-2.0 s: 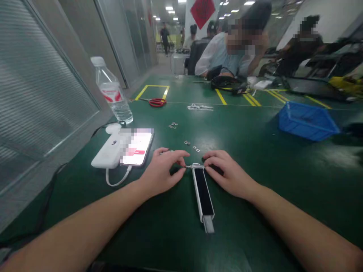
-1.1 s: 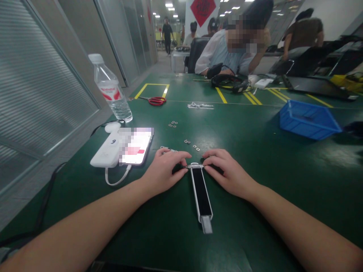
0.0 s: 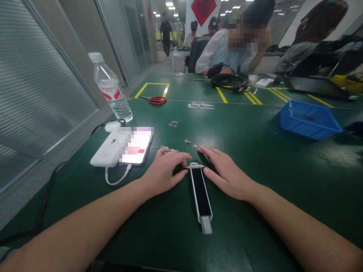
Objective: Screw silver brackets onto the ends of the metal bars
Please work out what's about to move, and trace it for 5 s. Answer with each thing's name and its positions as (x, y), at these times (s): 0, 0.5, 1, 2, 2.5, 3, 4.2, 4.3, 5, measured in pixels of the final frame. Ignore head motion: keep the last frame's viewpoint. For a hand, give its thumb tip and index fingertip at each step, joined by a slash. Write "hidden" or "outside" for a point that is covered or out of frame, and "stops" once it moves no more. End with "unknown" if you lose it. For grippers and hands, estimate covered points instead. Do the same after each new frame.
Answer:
left hand: (184, 170)/(191, 161) (183, 171)/(191, 162) (183, 170)/(188, 166) stops
right hand: (203, 169)/(197, 149) (213, 162)/(206, 161) (211, 162)/(207, 161) (208, 164)/(204, 162) (206, 167)/(202, 164) (206, 167)/(201, 165) (205, 169)/(200, 165) (205, 169)/(200, 165) (207, 167)/(199, 157)

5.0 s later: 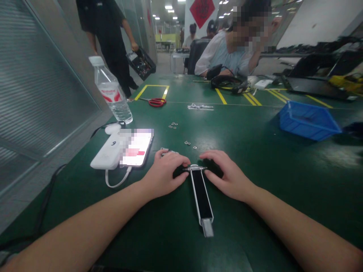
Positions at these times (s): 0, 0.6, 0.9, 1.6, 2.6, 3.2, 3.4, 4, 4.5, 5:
left hand: (185, 173)/(189, 169) (184, 175)/(189, 166) (185, 174)/(188, 164) (184, 175)/(189, 166) (192, 178)/(196, 179) (193, 178)/(196, 179) (190, 174)/(193, 176) (184, 169)/(190, 167) (179, 164)/(184, 161) (179, 170)/(185, 167)
right hand: (208, 169)/(199, 159) (199, 163)/(191, 147) (209, 159)/(202, 148) (215, 161)/(207, 159) (210, 188)/(196, 183) (210, 191)/(196, 181) (210, 192)/(196, 181) (208, 191)/(193, 179) (211, 170)/(202, 166) (207, 169)/(201, 170)

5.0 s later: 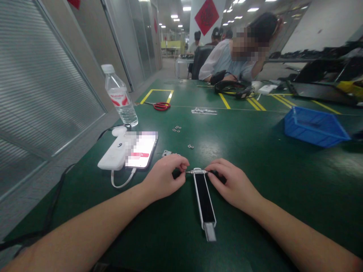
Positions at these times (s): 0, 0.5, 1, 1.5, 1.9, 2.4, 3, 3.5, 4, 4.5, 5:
black bar with white metal frame: (205, 200) (206, 200) (206, 199) (206, 199) (206, 199) (207, 199) (210, 201) (213, 202) stops
small metal nut: (189, 146) (189, 146) (189, 146) (189, 146) (189, 146) (189, 146) hidden hidden hidden hidden (201, 190)
left hand: (182, 172)/(189, 169) (184, 174)/(190, 170) (187, 173)/(192, 171) (190, 173)/(193, 171) (190, 177)/(194, 171) (182, 158)/(190, 143) (184, 159)/(194, 148) (181, 162)/(191, 153) (183, 163)/(191, 156) (196, 182)/(205, 168) (200, 187)/(211, 180)
right hand: (210, 172)/(204, 173) (210, 172)/(204, 173) (209, 172)/(204, 174) (209, 172)/(205, 175) (209, 172)/(204, 174) (210, 171)/(204, 174) (210, 172)/(204, 173) (212, 173)/(205, 172) (215, 170)/(207, 166) (207, 187)/(201, 183) (204, 190)/(204, 191)

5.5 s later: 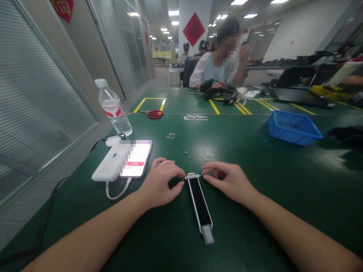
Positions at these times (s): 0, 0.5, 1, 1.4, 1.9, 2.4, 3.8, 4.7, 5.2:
left hand: (181, 181)/(185, 179) (181, 179)/(185, 181) (181, 179)/(185, 181) (181, 179)/(185, 180) (182, 179)/(185, 180) (182, 179)/(186, 179) (168, 169)/(170, 154) (173, 188)/(179, 167) (176, 187)/(186, 171)
right hand: (205, 176)/(201, 169) (203, 178)/(200, 176) (202, 178)/(198, 177) (204, 179)/(199, 174) (202, 178)/(200, 178) stops

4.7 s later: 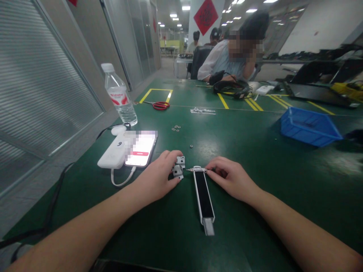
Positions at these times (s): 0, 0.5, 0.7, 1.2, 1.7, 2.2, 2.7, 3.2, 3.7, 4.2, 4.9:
black bar with white metal frame: (204, 197) (204, 196) (204, 197) (204, 199) (204, 199) (204, 200) (205, 205) (204, 200) stops
silver bracket: (178, 172) (184, 172) (185, 172) (186, 175) (185, 173) (185, 173) (185, 173) (190, 179) (188, 177) stops
silver bracket: (180, 161) (180, 161) (180, 161) (180, 161) (180, 161) (177, 158) (204, 184) (213, 177) (218, 172) (213, 173) (211, 175)
left hand: (177, 179)/(184, 158) (180, 178)/(191, 163) (182, 178)/(192, 164) (183, 181)/(194, 167) (174, 166)/(185, 155) (173, 160)/(178, 159) (199, 199)/(204, 198) (189, 174)/(197, 172) (187, 174)/(188, 172) stops
right hand: (208, 171)/(205, 174) (208, 171)/(205, 174) (208, 171)/(205, 174) (209, 173)/(208, 175) (210, 170)/(204, 170) (210, 168)/(206, 169) (210, 178)/(202, 166) (214, 173)/(214, 163) (222, 170)/(218, 161) (215, 171)/(214, 166) (214, 171)/(210, 174)

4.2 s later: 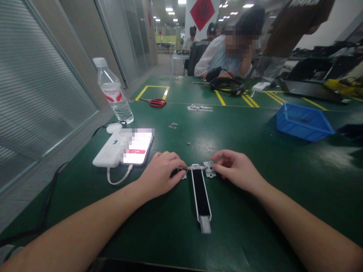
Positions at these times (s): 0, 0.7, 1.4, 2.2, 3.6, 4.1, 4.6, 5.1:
left hand: (183, 172)/(186, 170) (185, 172)/(187, 170) (185, 172)/(187, 169) (186, 171)/(187, 169) (184, 168)/(187, 167) (194, 180)/(197, 173) (197, 181)/(196, 182) (183, 167)/(185, 167)
right hand: (212, 167)/(211, 163) (211, 168)/(207, 171) (207, 171)/(203, 169) (207, 171)/(203, 170) (217, 156)/(215, 159) (204, 171)/(201, 172) (198, 181)/(196, 176) (210, 166)/(207, 166)

